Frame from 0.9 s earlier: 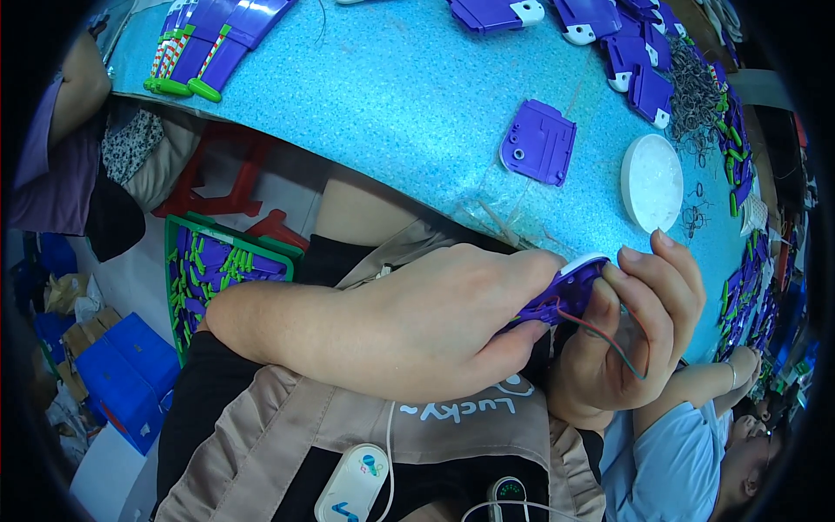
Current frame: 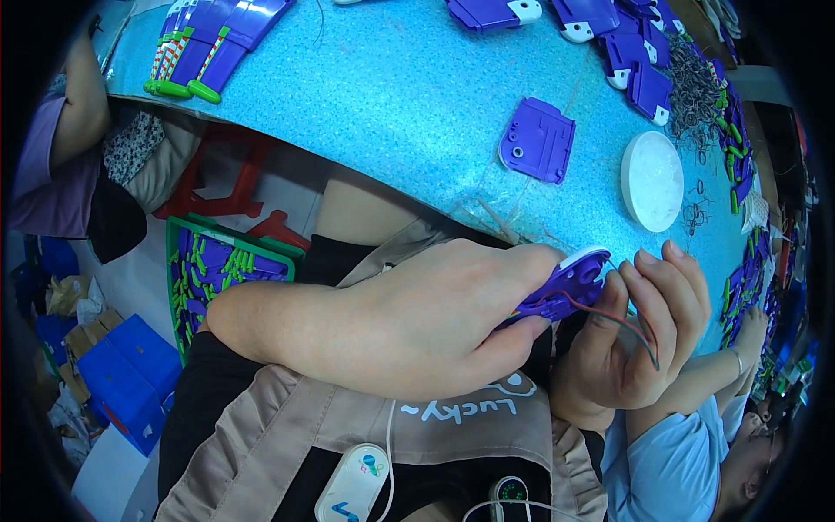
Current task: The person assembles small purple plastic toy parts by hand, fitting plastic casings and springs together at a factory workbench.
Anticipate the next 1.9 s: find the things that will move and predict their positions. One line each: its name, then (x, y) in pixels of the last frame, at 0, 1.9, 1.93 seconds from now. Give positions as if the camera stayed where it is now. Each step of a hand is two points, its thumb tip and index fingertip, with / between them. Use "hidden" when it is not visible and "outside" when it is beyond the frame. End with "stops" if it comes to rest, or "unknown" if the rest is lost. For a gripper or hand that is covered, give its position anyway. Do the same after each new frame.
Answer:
purple toy casing with white tip: (564, 287) (564, 249) (553, 218)
left hand: (526, 329)/(545, 295) (535, 285)/(546, 244) (532, 273)/(544, 226)
right hand: (597, 270)/(625, 265) (607, 263)/(665, 188) (637, 260)/(692, 184)

